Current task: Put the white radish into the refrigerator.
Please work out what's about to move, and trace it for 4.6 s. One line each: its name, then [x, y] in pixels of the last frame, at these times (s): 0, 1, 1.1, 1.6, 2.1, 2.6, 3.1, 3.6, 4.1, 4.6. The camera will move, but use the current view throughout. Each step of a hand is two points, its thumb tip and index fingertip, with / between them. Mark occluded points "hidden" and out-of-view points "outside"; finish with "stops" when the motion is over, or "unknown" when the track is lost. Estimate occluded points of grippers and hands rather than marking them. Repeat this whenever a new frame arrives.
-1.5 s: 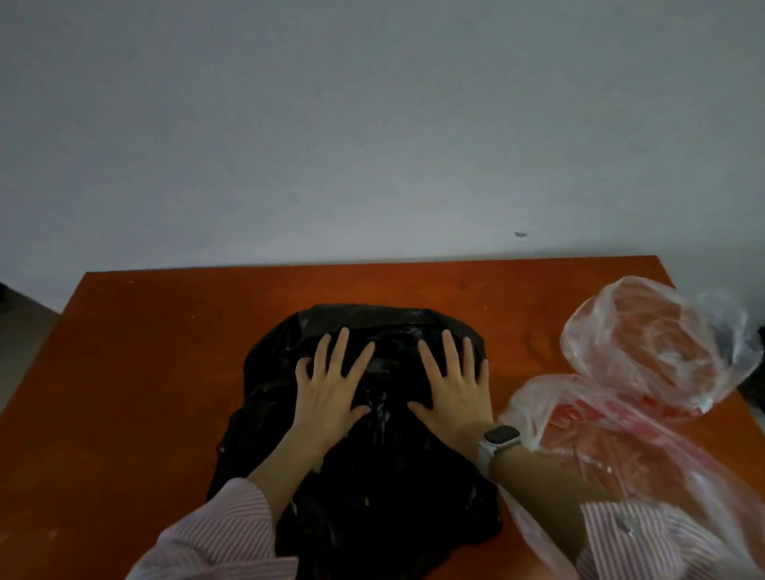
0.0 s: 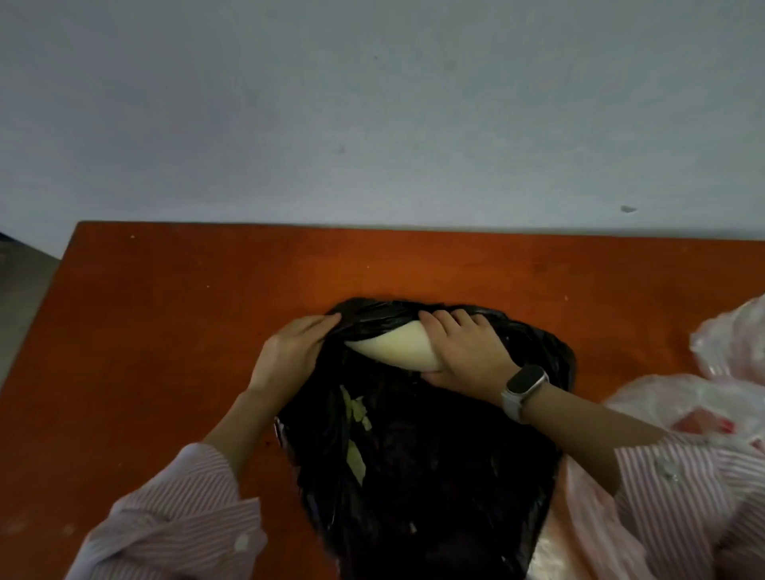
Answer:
white radish: [418, 347] [433, 307] [468, 283] [660, 239] hidden hidden hidden hidden hidden hidden
black plastic bag: [424, 440] [427, 439] [419, 445] [407, 500] [407, 500] hidden hidden hidden hidden hidden
left hand: [320, 337]/[335, 312] [338, 419]/[333, 355] [334, 419]/[334, 356] [411, 374]/[398, 270] unknown
right hand: [419, 371]/[419, 305] [427, 347]/[447, 273] [440, 329]/[479, 253] [745, 220]/[751, 172] unknown

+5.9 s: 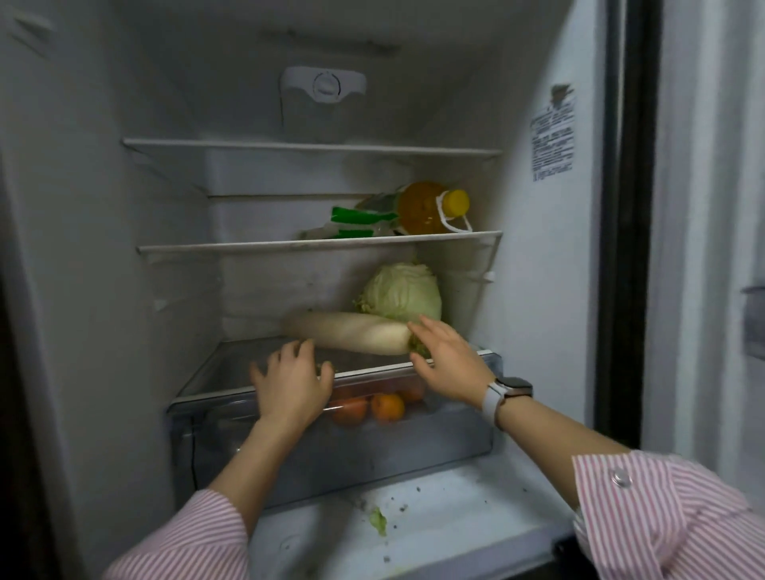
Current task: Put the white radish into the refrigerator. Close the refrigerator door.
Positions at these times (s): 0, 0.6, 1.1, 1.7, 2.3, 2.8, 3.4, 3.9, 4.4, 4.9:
right refrigerator door: [717, 275] [717, 275] [717, 275] outside [619, 218] hidden hidden hidden hidden hidden
left refrigerator door: outside outside outside outside outside outside outside outside [151, 318] [148, 256]
left hand: [325, 361]/[309, 343] outside outside outside/[701, 294] [469, 510]/[458, 397] [413, 550]/[387, 459] unknown
right hand: [410, 350]/[408, 316] outside outside outside [572, 576]/[518, 477] outside/[489, 498] unknown

